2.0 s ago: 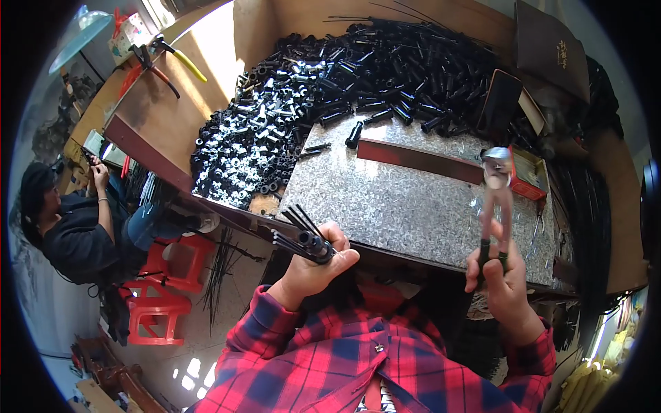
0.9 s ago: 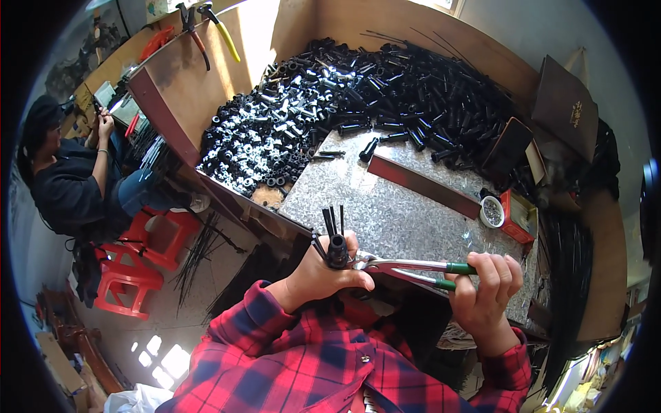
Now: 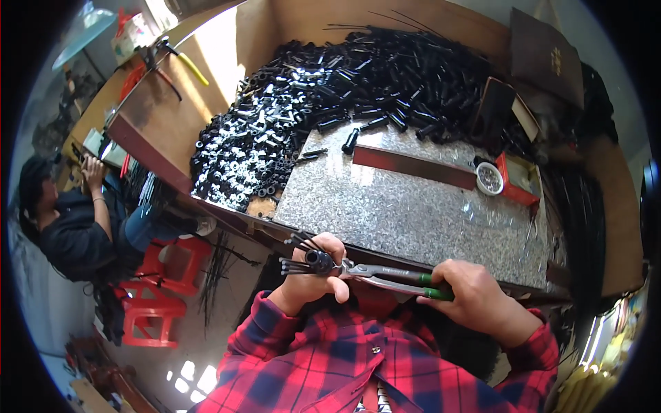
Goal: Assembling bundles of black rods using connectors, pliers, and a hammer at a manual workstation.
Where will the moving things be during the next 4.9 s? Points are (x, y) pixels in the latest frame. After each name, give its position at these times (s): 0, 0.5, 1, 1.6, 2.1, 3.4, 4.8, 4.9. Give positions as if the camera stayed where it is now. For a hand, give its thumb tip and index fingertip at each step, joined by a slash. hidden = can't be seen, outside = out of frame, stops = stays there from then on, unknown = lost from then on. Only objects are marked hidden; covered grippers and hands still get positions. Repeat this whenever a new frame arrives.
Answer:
green-handled end-cutting pliers: (393, 279) (398, 277) (401, 269) (410, 268) (391, 267) hidden (422, 213) (411, 219)
bundle of black rods with hub: (314, 259) (321, 253) (330, 246) (348, 249) (330, 241) (294, 247) (363, 266) (357, 267)
left hand: (343, 300)/(338, 258) (353, 294)/(361, 253) (362, 283)/(363, 249) (377, 287)/(374, 255) (365, 278)/(362, 250) (344, 259)/(326, 237) (395, 290)/(389, 235) (391, 291)/(385, 236)
right hand: (428, 293)/(444, 282) (429, 314)/(438, 277) (430, 302)/(438, 273) (443, 284)/(431, 249) (417, 288)/(405, 266) (492, 178)/(493, 172) (407, 232)/(409, 234) (396, 238)/(396, 238)

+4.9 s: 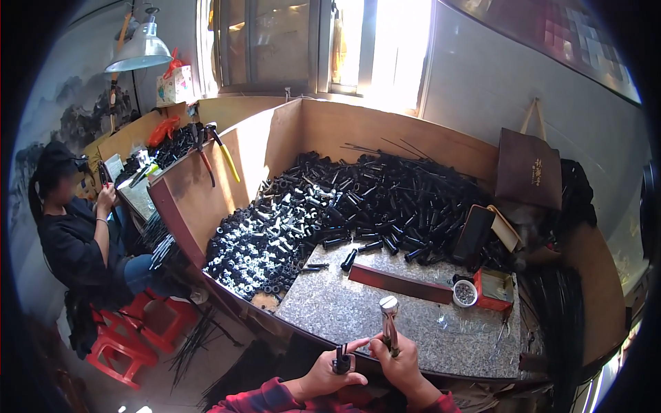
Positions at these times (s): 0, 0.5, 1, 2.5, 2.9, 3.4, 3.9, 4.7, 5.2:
green-handled end-cutting pliers: (390, 327) (386, 328) (382, 336) (380, 339) (379, 342) (379, 343) (378, 344) (355, 335) (353, 367)
bundle of black rods with hub: (341, 361) (338, 357) (328, 353) (327, 348) (325, 350) (323, 346) (331, 353) (318, 352) (287, 344)
left hand: (368, 382)/(367, 339) (366, 377)/(366, 342) (355, 375)/(350, 334) (338, 376)/(346, 331) (335, 379)/(345, 333) (338, 376)/(346, 336) (343, 381)/(353, 337) (330, 378)/(341, 333) (303, 375)/(328, 342)
right hand: (376, 341)/(377, 342) (370, 345)/(371, 344) (348, 357)/(349, 354) (336, 358)/(339, 356) (337, 359)/(339, 359) (335, 361)/(336, 357) (336, 358)/(338, 356) (328, 365)/(332, 359) (383, 380)/(368, 352)

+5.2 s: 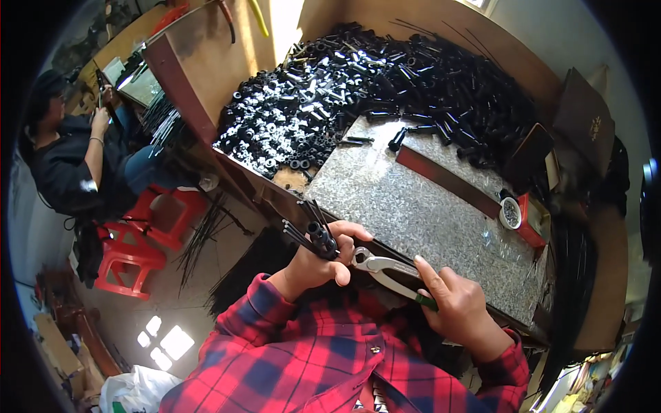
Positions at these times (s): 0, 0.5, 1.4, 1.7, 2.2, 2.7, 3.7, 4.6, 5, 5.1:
green-handled end-cutting pliers: (395, 276) (406, 279) (406, 279) (404, 283) (401, 276) (445, 234) (452, 241) stops
bundle of black rods with hub: (319, 240) (341, 246) (344, 248) (344, 247) (344, 237) (255, 203) (505, 287) (423, 283) (444, 321) (436, 318)
left hand: (342, 287)/(369, 239) (368, 298)/(383, 256) (380, 287)/(377, 249) (377, 294)/(374, 256) (376, 268)/(370, 244) (212, 191)/(277, 187) (395, 307)/(407, 306) (471, 269)/(474, 259) (505, 315)/(501, 295) (503, 309)/(498, 286)
right hand: (423, 296)/(418, 258) (440, 291)/(429, 257) (437, 296)/(429, 256) (439, 308)/(428, 266) (429, 300)/(418, 258) (442, 274)/(450, 250) (454, 295)/(461, 288) (378, 317)/(386, 298) (482, 320)/(475, 289) (470, 321)/(471, 290)

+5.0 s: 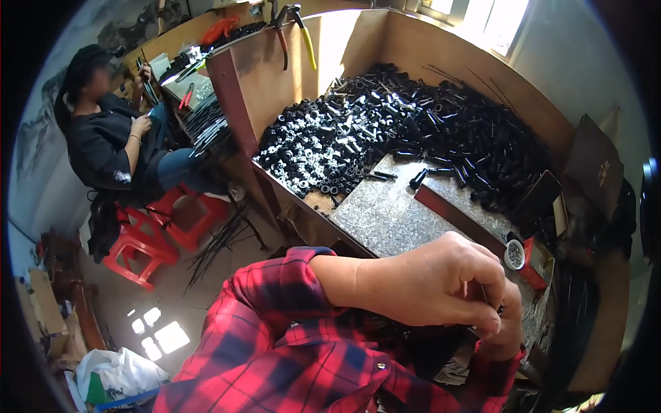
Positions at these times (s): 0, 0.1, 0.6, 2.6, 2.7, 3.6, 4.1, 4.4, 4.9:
bundle of black rods with hub: (439, 329) (433, 326) (444, 310) (460, 301) (459, 301) (466, 298) (462, 293) stops
small black plastic connector: hidden hidden hidden hidden hidden (353, 207) (370, 203) stops
left hand: (491, 325)/(489, 308) (490, 320)/(487, 301) (497, 296)/(497, 282) (332, 192)/(328, 189) (335, 192)/(332, 188) (358, 212)/(361, 200) (376, 207)/(374, 195) stops
right hand: (473, 331)/(469, 309) (462, 332)/(466, 309) (467, 301)/(472, 293) (478, 282)/(486, 280) (477, 282)/(485, 280) (496, 276)/(492, 274) (496, 263)/(493, 258) (492, 265)/(493, 260) (494, 266)/(491, 266)

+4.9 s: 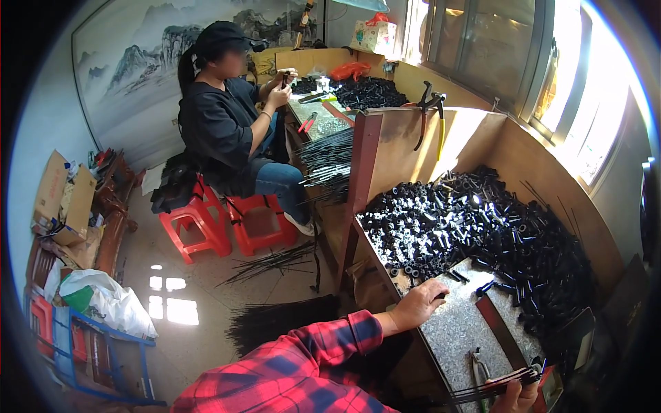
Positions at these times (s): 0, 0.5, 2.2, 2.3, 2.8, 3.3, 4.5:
small black plastic connector: (440, 295) (439, 296) (440, 297) (440, 297) (440, 297) (439, 297) (503, 328)
left hand: (443, 303)/(446, 291) (443, 303)/(445, 292) (443, 303)/(446, 292) (443, 303)/(445, 293) (443, 304)/(446, 293) (442, 303)/(446, 293) (493, 335)/(507, 319)
right hand: (516, 378)/(513, 378) (514, 377)/(513, 376) (513, 379)/(513, 373) (513, 379)/(515, 373) (518, 378)/(511, 385) (511, 382)/(510, 375) (485, 373)/(495, 367)

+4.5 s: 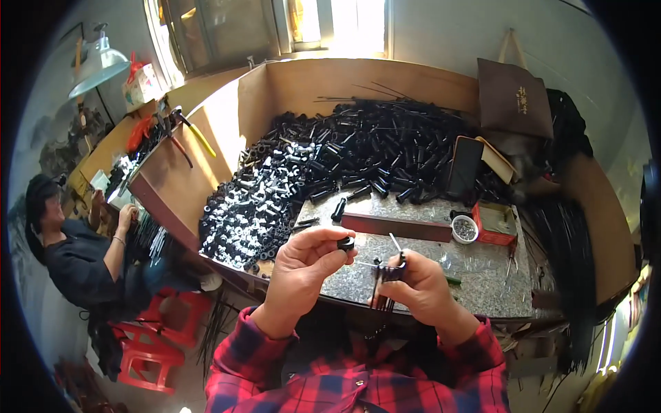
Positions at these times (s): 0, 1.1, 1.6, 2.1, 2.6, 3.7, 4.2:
bundle of black rods with hub: (382, 297) (370, 290) (369, 291) (368, 293) (366, 295) (356, 311) (350, 280)
small black plastic connector: (345, 244) (346, 242) (346, 241) (352, 249) (355, 255) (354, 272) (334, 265)
left hand: (342, 256)/(342, 233) (346, 255)/(343, 231) (342, 253)/(343, 231) (345, 259)/(349, 238) (352, 266)/(354, 244) (342, 277)/(356, 256) (343, 284)/(334, 253)
right hand: (380, 287)/(384, 275) (362, 271)/(362, 267) unknown

